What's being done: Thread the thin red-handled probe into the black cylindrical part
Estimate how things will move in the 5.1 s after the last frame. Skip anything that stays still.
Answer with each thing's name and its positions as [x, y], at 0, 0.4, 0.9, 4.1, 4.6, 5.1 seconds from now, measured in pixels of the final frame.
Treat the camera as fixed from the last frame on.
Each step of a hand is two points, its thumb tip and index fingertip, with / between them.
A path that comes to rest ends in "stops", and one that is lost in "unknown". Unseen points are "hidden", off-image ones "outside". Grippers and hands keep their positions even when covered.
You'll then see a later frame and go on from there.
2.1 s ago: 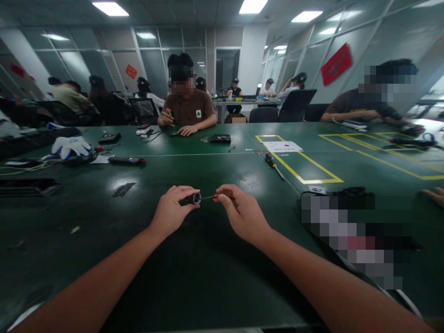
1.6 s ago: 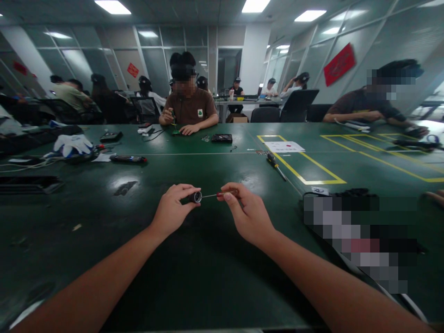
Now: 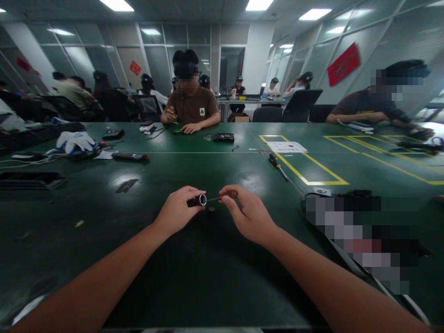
thin red-handled probe: [221, 197] [230, 188] [235, 185] [230, 187] [231, 189] [235, 178]
black cylindrical part: [199, 200] [198, 200] [212, 206] hidden hidden hidden
small round metal insert: [211, 210] [211, 210] [222, 203] hidden hidden hidden
left hand: [202, 205]/[207, 194] [202, 205]/[207, 195] [216, 212]/[219, 202] unknown
right hand: [224, 196]/[219, 194] [236, 185]/[231, 184] [241, 182]/[236, 180] [235, 182]/[231, 183] [234, 184]/[230, 184] [235, 183]/[233, 176]

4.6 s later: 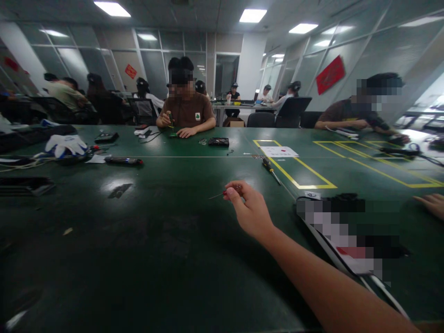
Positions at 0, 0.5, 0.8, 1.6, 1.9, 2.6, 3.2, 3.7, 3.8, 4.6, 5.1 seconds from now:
thin red-handled probe: [225, 193] [230, 183] [237, 191] [228, 200] [225, 199] [226, 202] [224, 199] [222, 204] [223, 201] [226, 196] [226, 197]
black cylindrical part: hidden hidden [192, 187] [208, 205] [208, 205] [208, 205] [205, 202] [205, 201] [204, 202] [203, 204] [201, 206]
right hand: [229, 188]/[225, 188] [230, 188]/[228, 180] [234, 184]/[237, 189] [230, 198]/[227, 196] [227, 199]/[225, 195] [226, 204]/[223, 201] [223, 202]/[219, 200] [220, 206]/[215, 204] [221, 205]/[216, 204] [224, 189]/[222, 195] [230, 186]/[226, 194]

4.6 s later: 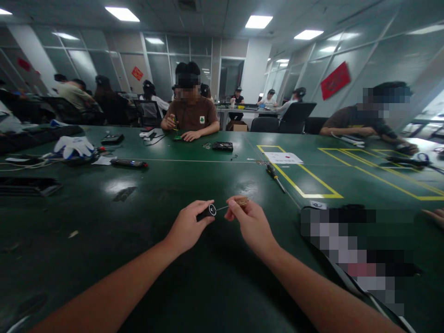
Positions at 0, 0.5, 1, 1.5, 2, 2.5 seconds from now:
thin red-handled probe: [230, 205] [231, 206] [229, 206] [232, 205] [237, 202] [239, 199]
black cylindrical part: [207, 212] [205, 213] [205, 214] [204, 213] [202, 206] [216, 215]
left hand: [212, 216]/[217, 201] [210, 219]/[214, 207] [209, 220]/[214, 209] [207, 220]/[211, 206] [206, 211]/[209, 200] [222, 221]/[219, 213]
right hand: [229, 199]/[226, 204] [235, 195]/[230, 202] [232, 199]/[228, 206] [233, 197]/[230, 205] [240, 192]/[236, 203] [241, 191]/[237, 200]

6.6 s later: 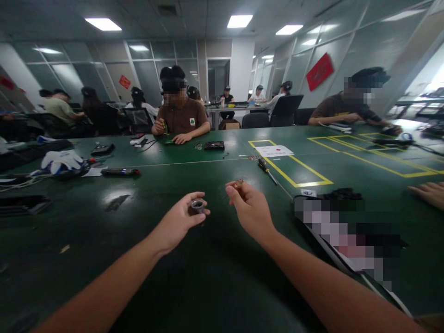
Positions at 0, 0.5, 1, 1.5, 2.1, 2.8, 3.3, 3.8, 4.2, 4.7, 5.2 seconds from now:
thin red-handled probe: [232, 186] [225, 197] [222, 203] [216, 210] stops
black cylindrical part: [196, 207] [205, 216] [204, 218] [198, 211] [199, 211] [200, 213] [198, 212] stops
left hand: [206, 216]/[204, 196] [214, 229]/[212, 206] [209, 224]/[213, 209] [205, 218]/[205, 203] [205, 219]/[204, 203] [205, 219]/[206, 204] [204, 219]/[205, 203] [204, 218]/[204, 202] [203, 218]/[204, 202] [204, 219]/[205, 203] [200, 215]/[202, 202]
right hand: [227, 186]/[225, 190] [223, 188]/[222, 195] [219, 205]/[216, 204] [217, 211]/[212, 211] [217, 214]/[214, 215] [219, 211]/[215, 213] [217, 212]/[214, 213] [217, 213]/[214, 215] [216, 213]/[213, 215] [216, 212]/[214, 213] [220, 206]/[213, 211]

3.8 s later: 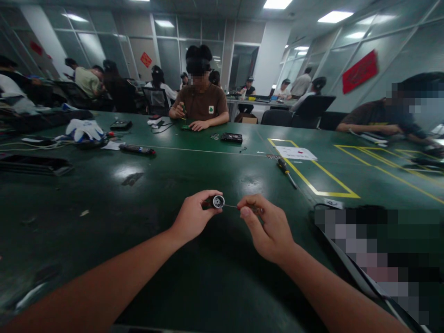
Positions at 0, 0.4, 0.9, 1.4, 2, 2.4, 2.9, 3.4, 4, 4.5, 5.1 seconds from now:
thin red-handled probe: [240, 207] [239, 207] [238, 206] [238, 205] [247, 195] [238, 200] [235, 209] [239, 200] [249, 193] [242, 198] [239, 201]
right hand: [243, 208]/[238, 209] [241, 207]/[237, 209] [241, 207]/[237, 207] [246, 201]/[235, 205] [258, 187]/[250, 191] [244, 201]/[240, 197] [238, 211]/[231, 217] [243, 198]/[241, 196] [261, 181]/[251, 188] [248, 195]/[244, 193] [245, 199]/[240, 196]

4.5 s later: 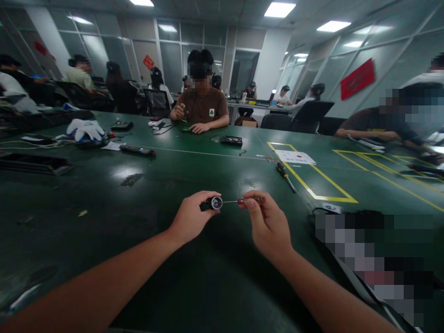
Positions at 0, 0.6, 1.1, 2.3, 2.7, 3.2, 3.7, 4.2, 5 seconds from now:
thin red-handled probe: [241, 201] [238, 203] [233, 211] [243, 200] [241, 201] [237, 206] [239, 201] [243, 200] [239, 201]
right hand: [247, 198]/[242, 196] [243, 202]/[239, 199] [239, 210]/[230, 215] [251, 196]/[245, 195] [248, 200]/[242, 198] [242, 205]/[236, 206] [246, 196]/[241, 197] [252, 196]/[246, 196] [244, 201]/[242, 197]

